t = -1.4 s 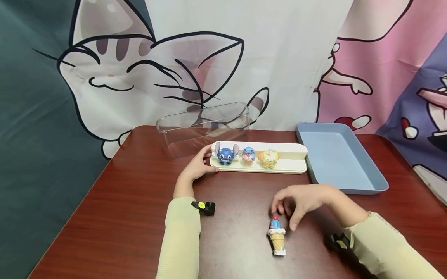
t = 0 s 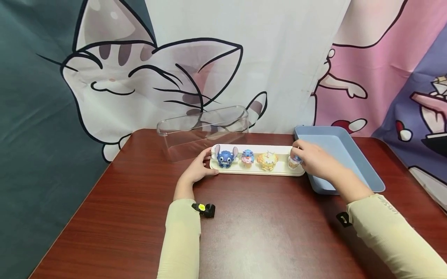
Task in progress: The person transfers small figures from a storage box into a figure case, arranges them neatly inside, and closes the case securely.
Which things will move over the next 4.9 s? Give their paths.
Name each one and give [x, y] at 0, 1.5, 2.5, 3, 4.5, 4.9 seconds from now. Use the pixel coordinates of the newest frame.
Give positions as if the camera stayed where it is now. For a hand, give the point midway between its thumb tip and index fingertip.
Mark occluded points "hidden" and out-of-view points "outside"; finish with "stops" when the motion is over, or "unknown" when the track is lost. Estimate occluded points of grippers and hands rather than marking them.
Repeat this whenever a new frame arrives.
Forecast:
clear plastic case cover: [204, 132] [204, 132] [205, 133] [220, 117] [263, 133] [264, 135]
left hand: [214, 159] [199, 144] [173, 136] [184, 120] [218, 127] [218, 129]
right hand: [299, 160] [306, 146] [320, 138] [317, 130] [312, 131] [312, 134]

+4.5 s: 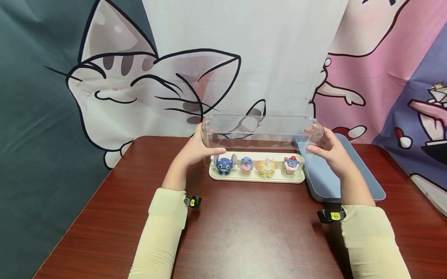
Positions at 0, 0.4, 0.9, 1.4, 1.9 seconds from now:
clear plastic case cover: [261, 139] [262, 141] [264, 144] [258, 148] [259, 152]
left hand: [216, 134] [217, 136] [218, 140] [216, 146] [216, 146]
right hand: [310, 137] [310, 140] [309, 143] [305, 145] [304, 150]

